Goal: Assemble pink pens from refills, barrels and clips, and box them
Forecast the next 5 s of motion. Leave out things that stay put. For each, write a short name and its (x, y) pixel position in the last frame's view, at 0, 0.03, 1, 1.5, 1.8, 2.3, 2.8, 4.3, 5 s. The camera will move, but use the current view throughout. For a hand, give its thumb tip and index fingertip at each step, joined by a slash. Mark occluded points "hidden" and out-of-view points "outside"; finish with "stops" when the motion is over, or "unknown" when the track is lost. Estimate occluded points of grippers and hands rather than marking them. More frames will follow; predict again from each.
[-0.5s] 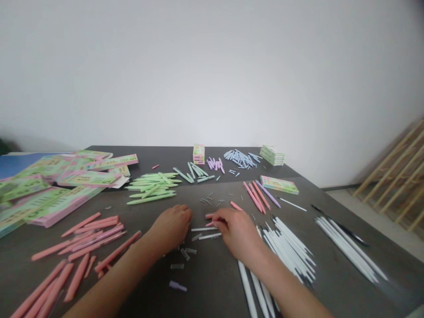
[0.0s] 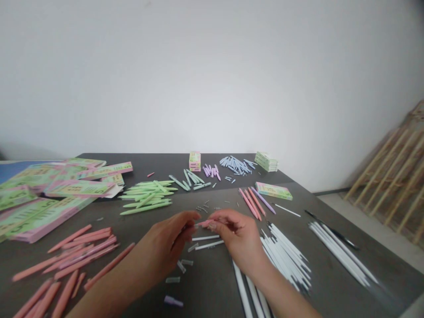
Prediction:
small pink pen plunger: (207, 224) (207, 224) (203, 231) (204, 231) (216, 223) (214, 220) (214, 233) (205, 228) (202, 232)
clear plastic sleeve: (198, 225) (198, 225) (198, 232) (199, 232) (189, 223) hidden hidden hidden hidden
left hand: (190, 228)/(198, 222) (189, 229)/(198, 221) (192, 235)/(196, 238) (192, 237)/(195, 242) (186, 226)/(191, 225) (171, 229)/(176, 234) (195, 245)/(196, 246) (190, 238)/(194, 239) (195, 238)/(198, 241)
right hand: (211, 223)/(207, 222) (210, 223)/(207, 222) (205, 229)/(202, 232) (206, 228)/(203, 236) (215, 218)/(214, 223) (220, 218)/(217, 224) (217, 232)/(211, 238) (212, 225)/(206, 228) (207, 229)/(200, 234)

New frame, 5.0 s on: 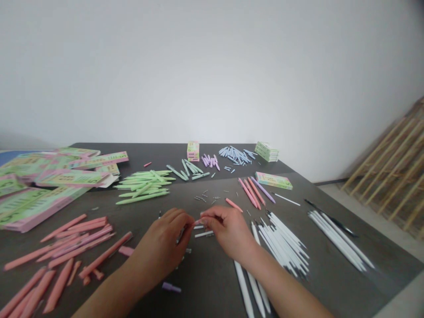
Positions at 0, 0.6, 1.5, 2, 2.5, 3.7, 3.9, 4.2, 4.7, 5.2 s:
small pink pen plunger: (199, 222) (214, 202) (216, 203) (229, 189) (226, 200) (212, 210) (203, 218) (188, 233) (180, 238) (180, 237)
clear plastic sleeve: hidden hidden hidden hidden hidden hidden hidden (160, 245) (173, 245) (173, 246)
white pen refill: (158, 240) (158, 240) (158, 240) (158, 240) (158, 240) (157, 220) (154, 223) stops
left hand: (192, 227)/(195, 231) (164, 216)/(165, 221) (165, 210)/(167, 215) (160, 212)/(162, 218) (157, 261)/(167, 268) (156, 245)/(166, 248) (155, 246)/(162, 250) (153, 252)/(160, 256) (163, 257)/(169, 260) (161, 258)/(166, 262)
right hand: (204, 218)/(197, 223) (223, 200)/(217, 205) (223, 202)/(220, 204) (233, 195)/(228, 190) (228, 201)/(225, 202) (217, 209)/(207, 212) (211, 217)/(200, 214) (196, 230)/(190, 234) (190, 235)/(181, 237) (192, 234)/(182, 236)

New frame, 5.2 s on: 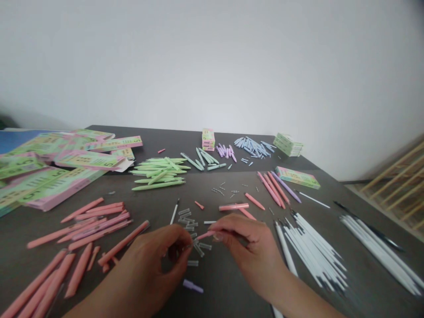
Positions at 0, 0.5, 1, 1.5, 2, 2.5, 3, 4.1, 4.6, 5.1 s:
small pink pen plunger: (205, 235) (207, 237) (205, 244) (207, 244) (207, 246) (247, 192) (244, 195) hidden hidden (227, 269)
clear plastic sleeve: (195, 241) (195, 242) (197, 246) (200, 247) (200, 250) (177, 262) (179, 255) (177, 259) hidden hidden
left hand: (182, 254)/(188, 258) (185, 253)/(191, 257) (193, 255)/(195, 262) (193, 255)/(196, 264) (193, 259)/(196, 269) (162, 259)/(171, 271) (167, 257)/(173, 267) unknown
right hand: (218, 232)/(209, 234) (218, 232)/(209, 234) (215, 239)/(202, 243) (210, 241)/(202, 245) (209, 241)/(205, 255) (257, 191)/(253, 195) (257, 197)/(252, 199) outside outside (238, 265)/(229, 273)

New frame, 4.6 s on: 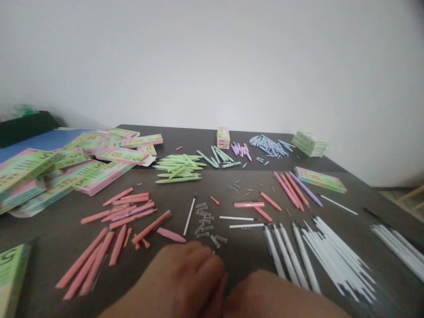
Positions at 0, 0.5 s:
left hand: (212, 274)/(219, 278) (200, 271)/(213, 280)
right hand: outside (254, 258)/(245, 264)

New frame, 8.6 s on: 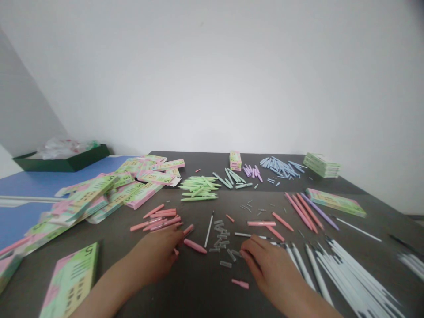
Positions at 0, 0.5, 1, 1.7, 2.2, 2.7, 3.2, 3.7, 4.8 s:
thin coral pen insert: hidden hidden hidden (248, 250) (244, 250) (247, 243) (244, 242) (243, 250) (243, 252)
left hand: (175, 250)/(189, 237) (176, 255)/(194, 241) (219, 258)/(217, 263) unknown
right hand: (247, 252)/(242, 257) (248, 248)/(245, 254) (240, 269)/(234, 257) (248, 249)/(246, 249) (247, 250)/(244, 247) (252, 242)/(246, 236) (252, 244)/(248, 242) (250, 247)/(242, 249) (244, 249)/(242, 258)

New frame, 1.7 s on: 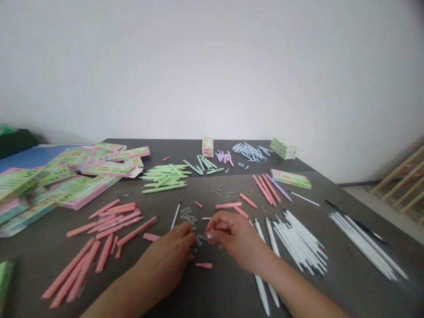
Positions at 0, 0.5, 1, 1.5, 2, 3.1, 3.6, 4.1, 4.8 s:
thin coral pen insert: (209, 236) (204, 237) (204, 230) (202, 230) (201, 238) (201, 240) (199, 240) (202, 235) (206, 229)
right hand: (210, 235)/(208, 235) (207, 237)/(204, 234) (211, 228)/(204, 224) (211, 230)/(206, 229) (208, 234)/(198, 238) (202, 237)/(200, 246) (199, 240)/(198, 251) (203, 243)/(200, 254) (210, 225)/(209, 235)

